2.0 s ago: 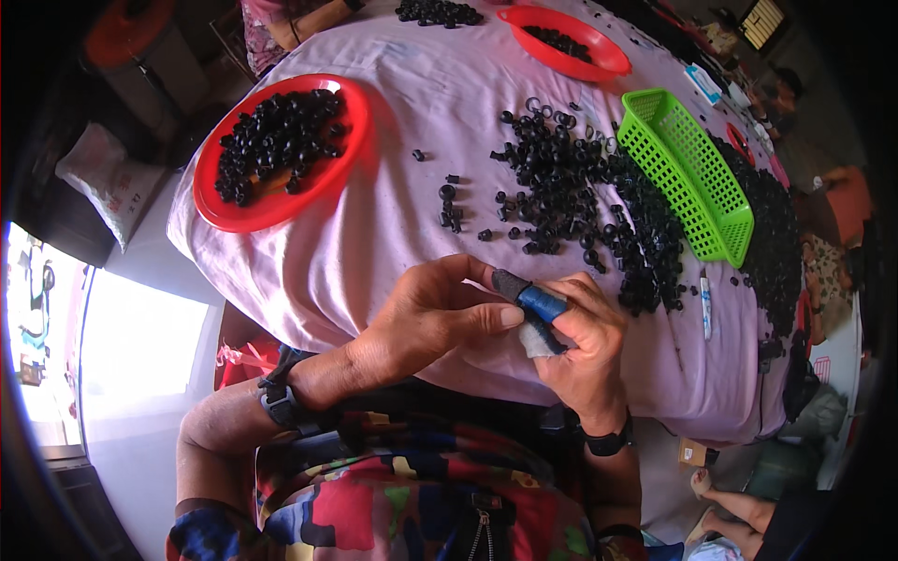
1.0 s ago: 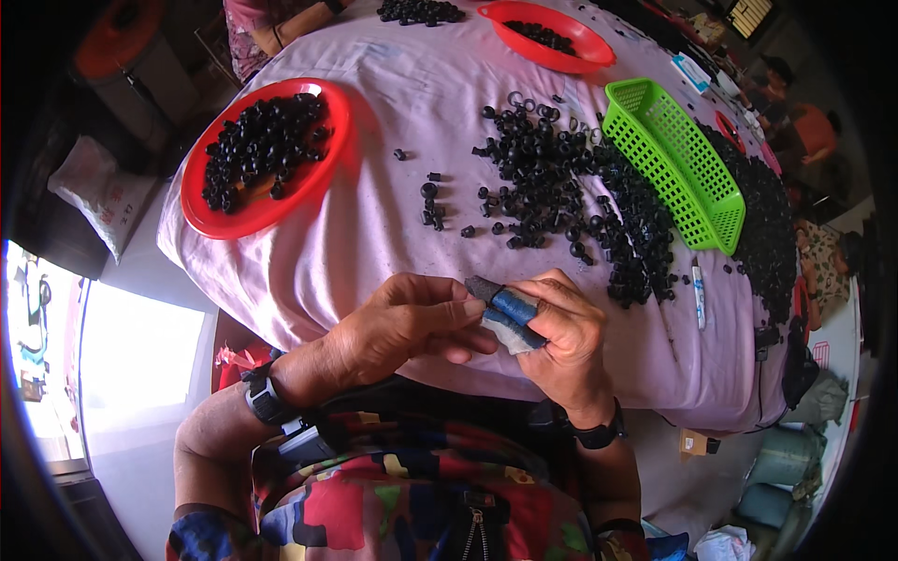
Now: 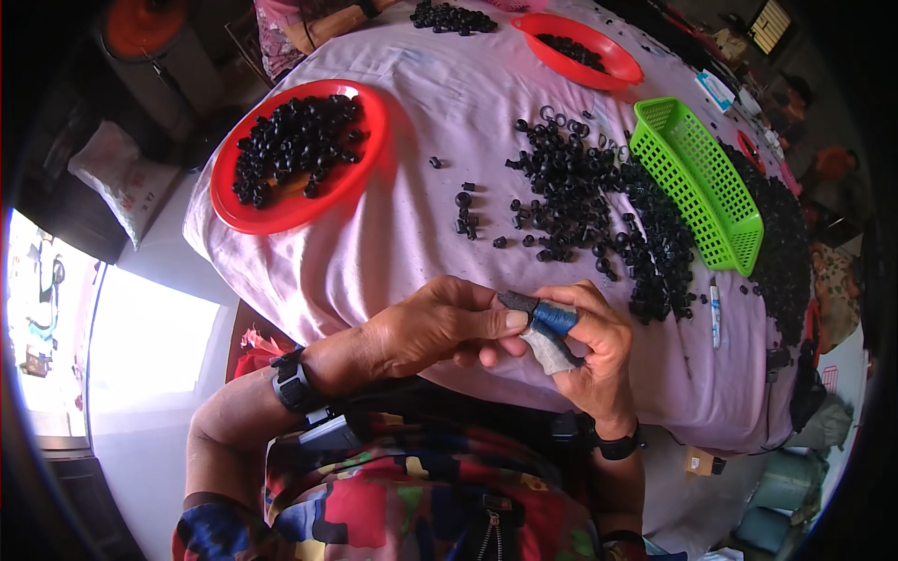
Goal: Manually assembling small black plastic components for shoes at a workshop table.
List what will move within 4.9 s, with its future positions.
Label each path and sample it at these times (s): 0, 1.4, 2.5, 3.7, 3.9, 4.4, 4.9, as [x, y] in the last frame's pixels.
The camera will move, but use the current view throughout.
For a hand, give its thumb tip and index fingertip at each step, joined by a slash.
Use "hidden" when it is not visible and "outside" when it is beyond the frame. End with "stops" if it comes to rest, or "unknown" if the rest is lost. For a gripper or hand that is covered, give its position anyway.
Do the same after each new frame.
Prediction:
left hand: [522, 316]/[521, 333] [492, 237]/[499, 226] [491, 301]/[511, 300] [465, 283]/[497, 286] [466, 280]/[497, 285] [465, 277]/[494, 285] [485, 292]/[493, 306]
right hand: [531, 334]/[531, 308] [555, 300]/[557, 279] [534, 317]/[529, 290] [525, 218]/[512, 204] [522, 218]/[507, 203] [506, 223]/[497, 205] [512, 300]/[493, 264]

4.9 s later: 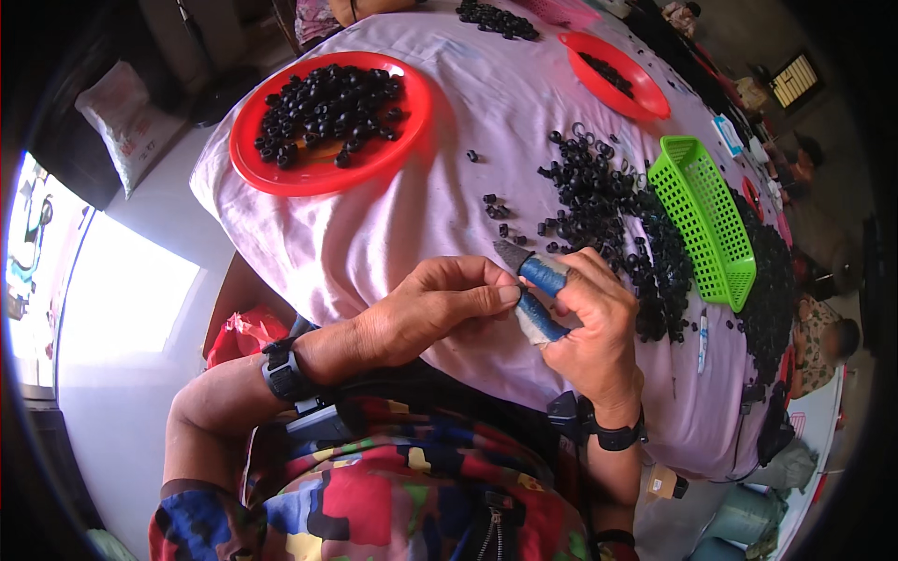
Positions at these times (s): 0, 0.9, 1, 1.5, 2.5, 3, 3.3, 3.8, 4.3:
small black plastic shoe fitting: [521, 290] [518, 305] [517, 307] [509, 295] [511, 298] [509, 300] [502, 298] [502, 300] [510, 299]
left hand: [513, 289]/[514, 304] [510, 291]/[510, 310] [511, 295]/[509, 315] [497, 280]/[523, 290] [504, 299]/[511, 295] [505, 316]/[505, 301] [499, 313]/[500, 296] [501, 311]/[502, 302] [501, 296]/[501, 299]
right hand: [534, 300]/[526, 264] [534, 312]/[529, 281] [534, 311]/[528, 284] [538, 305]/[543, 283] [542, 310]/[541, 284] [526, 316]/[535, 297] [519, 310]/[526, 296] [519, 310]/[524, 298] [525, 316]/[528, 291]

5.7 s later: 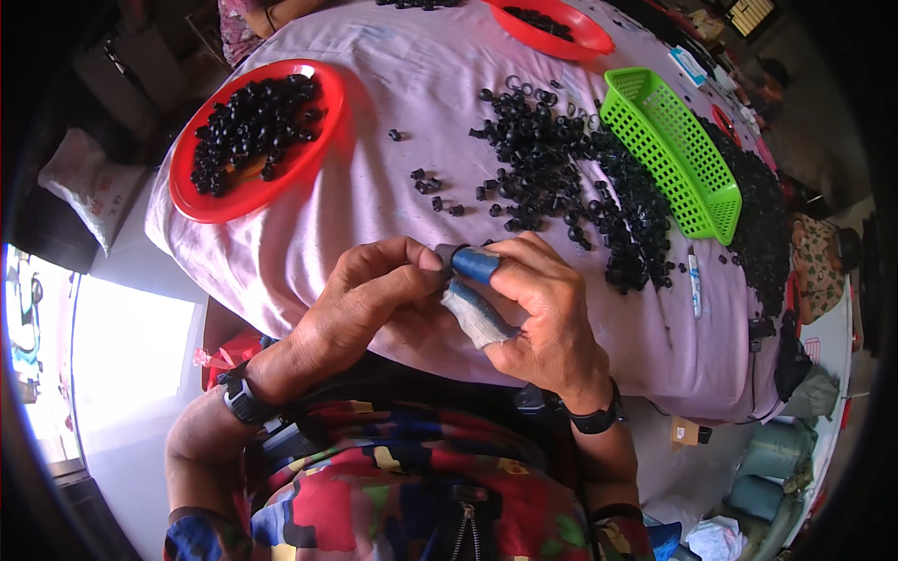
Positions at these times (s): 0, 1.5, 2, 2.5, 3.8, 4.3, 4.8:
small black plastic shoe fitting: [445, 278] hidden hidden [468, 286] [471, 283] [483, 281] [483, 309]
left hand: [435, 268]/[441, 278] [397, 250]/[425, 240] [400, 237]/[428, 238] [461, 297]/[475, 307] [457, 280]/[483, 305] [465, 277]/[467, 270] [485, 366]/[503, 246]
right hand: [471, 300]/[465, 263] [425, 303]/[445, 247] [447, 282]/[456, 235] [473, 299]/[473, 251] [481, 300]/[466, 262] [485, 291]/[480, 253] [482, 340]/[480, 280]

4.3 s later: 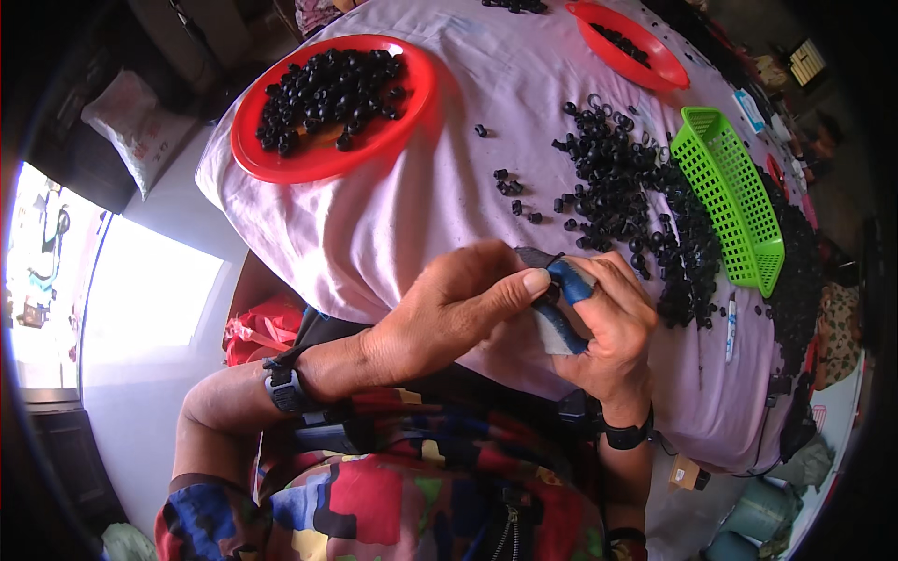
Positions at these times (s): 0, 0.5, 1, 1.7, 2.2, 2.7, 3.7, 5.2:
small black plastic shoe fitting: [551, 290] [552, 318] [552, 342] [550, 333] [564, 309] [553, 289] hidden hidden
left hand: [537, 284]/[532, 277] [544, 375]/[581, 260] [547, 405]/[593, 277] [546, 400]/[592, 268] [543, 311]/[547, 309] [537, 286]/[539, 301] [355, 91]/[386, 94] [572, 277]/[589, 247]
right hand: [552, 300]/[557, 263] [544, 349]/[553, 289] [541, 393]/[553, 310] [538, 372]/[548, 310] [573, 320]/[572, 269] [554, 302]/[563, 256] [578, 298]/[569, 258] [576, 292]/[545, 271]

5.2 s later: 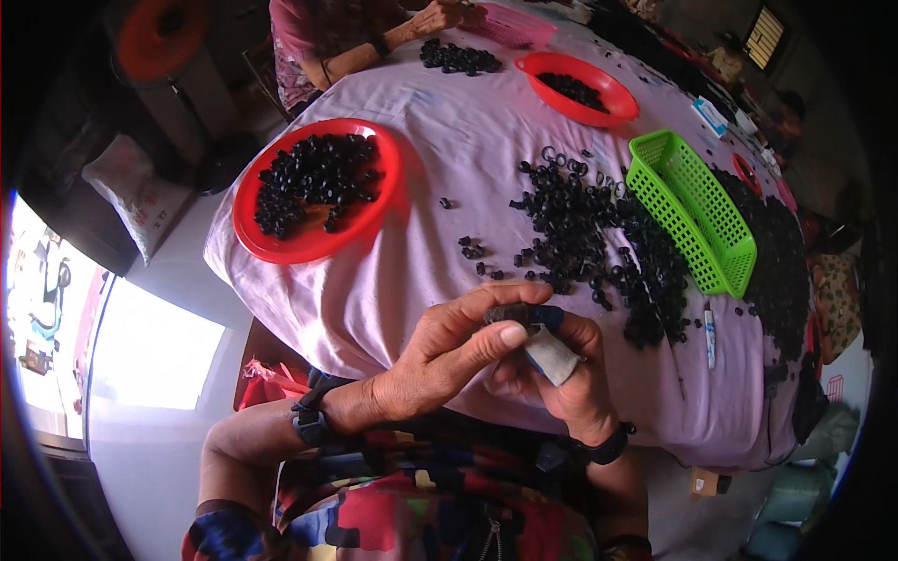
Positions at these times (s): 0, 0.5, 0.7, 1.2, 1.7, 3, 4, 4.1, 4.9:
left hand: [513, 324]/[538, 294] [517, 319]/[549, 304] [502, 304]/[541, 297] [477, 320]/[520, 296] [506, 291]/[537, 284] [618, 427]/[638, 415] [633, 316]/[638, 293] [620, 258]/[621, 248] [204, 288]/[247, 263]
right hand: [528, 335]/[500, 321] [495, 398]/[477, 358] [488, 402]/[464, 355] [481, 366]/[464, 312] [505, 355]/[501, 289] [521, 342]/[518, 308] [525, 451]/[519, 449] [544, 472]/[541, 473] [559, 313]/[573, 315]

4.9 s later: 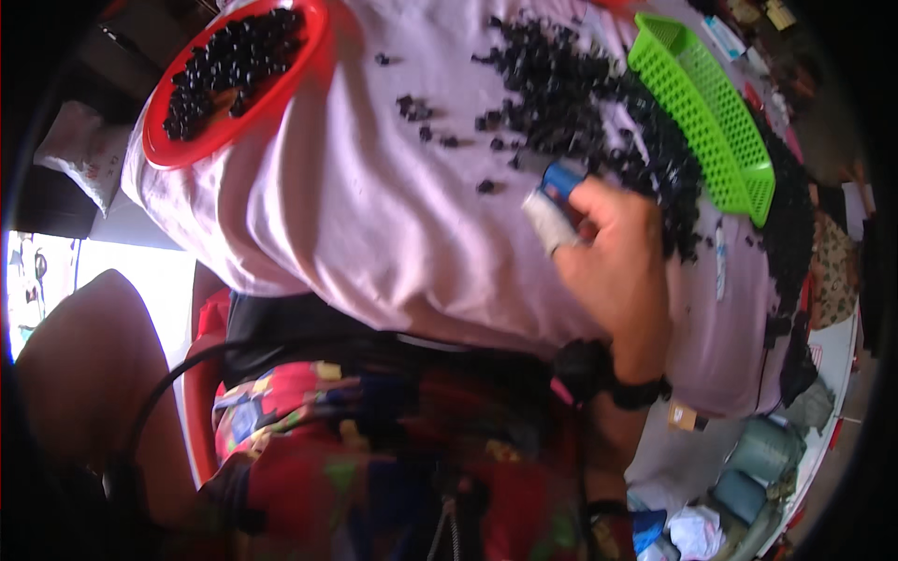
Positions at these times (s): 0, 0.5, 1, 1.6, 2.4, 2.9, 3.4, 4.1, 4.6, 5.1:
small black plastic shoe fitting: hidden hidden hidden hidden hidden hidden [507, 194] [523, 204] stops
left hand: [58, 238]/[94, 187] [479, 87]/[501, 68] [245, 10]/outside [230, 8]/outside [478, 200]/[468, 208] [455, 125]/[469, 110] [499, 187]/[509, 157] [490, 105]/[499, 95] [462, 148]/[466, 132] [421, 151]/[430, 130]
right hand: [538, 199]/[557, 203] [565, 186]/[567, 156] [563, 195]/[570, 188] [581, 191]/[574, 172] [583, 167]/[577, 148] [562, 183]/[558, 159] [531, 204]/[537, 162] [549, 201]/[549, 180] [627, 199]/[630, 172] [606, 205]/[610, 189]

